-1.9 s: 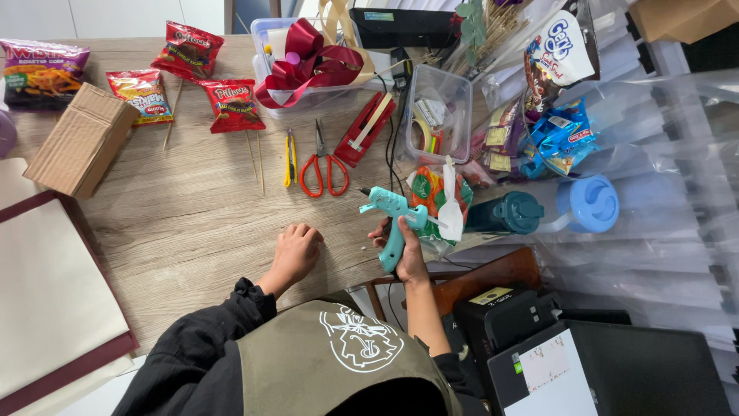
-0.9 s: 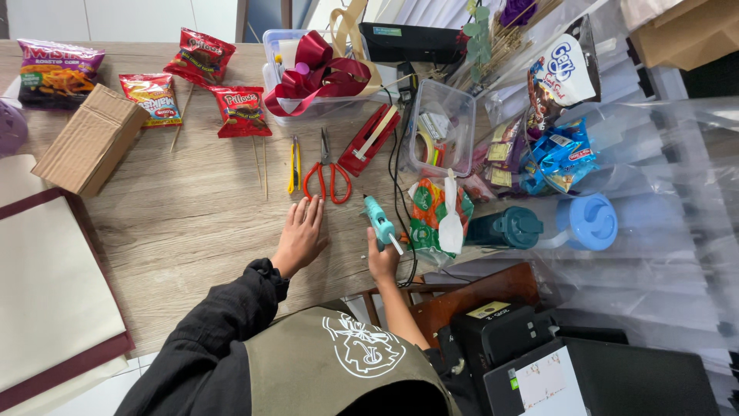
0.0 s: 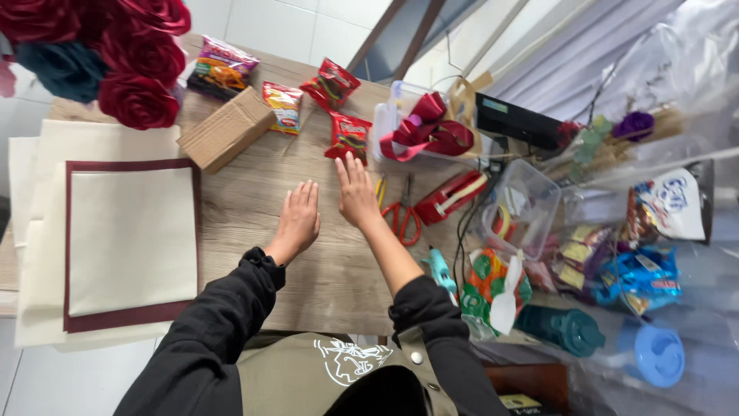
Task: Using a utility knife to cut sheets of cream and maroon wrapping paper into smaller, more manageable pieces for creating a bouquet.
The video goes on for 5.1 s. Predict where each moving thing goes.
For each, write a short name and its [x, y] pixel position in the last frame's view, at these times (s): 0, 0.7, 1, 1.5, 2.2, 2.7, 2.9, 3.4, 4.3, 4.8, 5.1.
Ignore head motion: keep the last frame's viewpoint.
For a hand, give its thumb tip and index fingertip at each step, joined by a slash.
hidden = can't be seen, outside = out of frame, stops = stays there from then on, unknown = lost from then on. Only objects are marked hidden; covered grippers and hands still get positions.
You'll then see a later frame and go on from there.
red snack packet: [349, 136] [353, 162] [334, 227] [339, 233] [336, 235] [342, 233] stops
wooden skewer: [366, 189] [366, 189] [366, 189] [366, 189] [359, 175] [383, 246] [404, 251] [405, 251] [393, 250] stops
left hand: [317, 218]/[316, 184] [320, 202]/[319, 169] [329, 249]/[332, 219] [332, 257]/[339, 224] [317, 245]/[322, 222] [369, 267]/[374, 259] [379, 271]/[382, 264] [372, 265]/[377, 261] [360, 262]/[365, 257] stops
right hand: [347, 193]/[337, 159] [356, 184]/[362, 177] [348, 241]/[353, 229] [357, 230]/[362, 232] [357, 212]/[359, 213] [363, 290]/[360, 288] [416, 305]/[426, 323] [428, 277]/[431, 275] [422, 268]/[420, 278] stops

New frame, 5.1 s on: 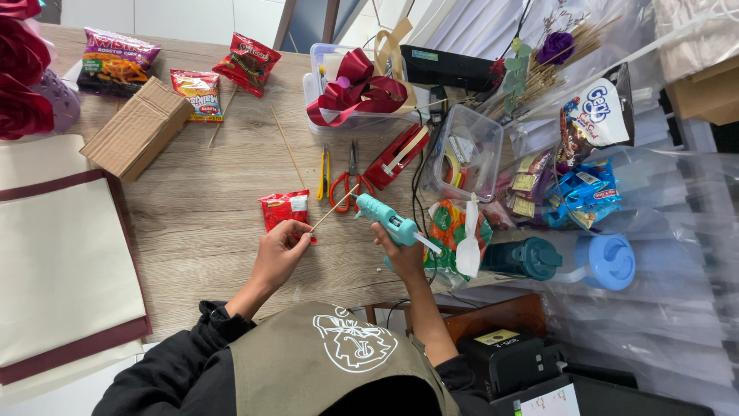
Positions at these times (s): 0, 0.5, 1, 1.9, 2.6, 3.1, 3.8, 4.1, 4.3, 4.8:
teal hot glue gun: [390, 222] [392, 220] [395, 219] [398, 219] [398, 220] [398, 220] [402, 224] [388, 239] [380, 243] [379, 242]
wooden skewer: [328, 213] [329, 214] [329, 215] [329, 215] [328, 216] [329, 216] [329, 214] [324, 216] [324, 216] [313, 213]
right hand: [371, 227]/[374, 240] [374, 223]/[377, 240] [377, 222]/[380, 239] [382, 220]/[385, 242] [380, 222]/[384, 242] [382, 223]/[386, 243] [390, 222]/[382, 233] [372, 241]/[375, 246] [364, 247]/[376, 252] [350, 270]/[349, 270]

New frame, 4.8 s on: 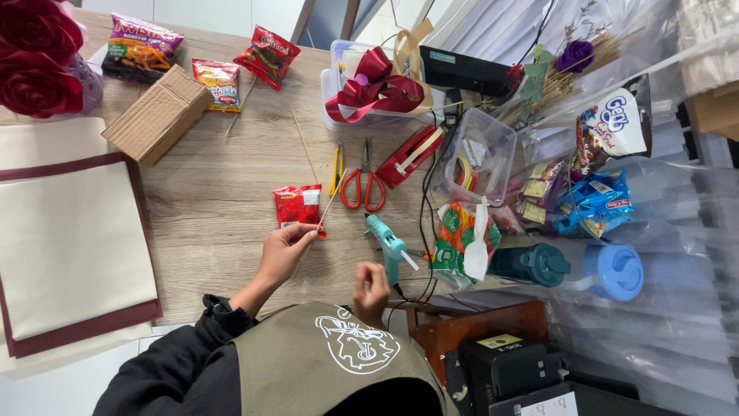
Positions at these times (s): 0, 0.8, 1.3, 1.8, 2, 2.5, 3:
red snack packet: [298, 207] [294, 200] [280, 171] stops
wooden skewer: [327, 208] [314, 223] [296, 212] [296, 218] stops
left hand: [313, 233]/[319, 226] [292, 228]/[289, 199] [282, 200]/[276, 170] [282, 202]/[276, 169] [282, 203]/[276, 169] [282, 203]/[276, 169] [282, 196]/[274, 169]
right hand: [359, 266]/[358, 266] [312, 215]/[314, 210] [293, 214]/[294, 208] stops

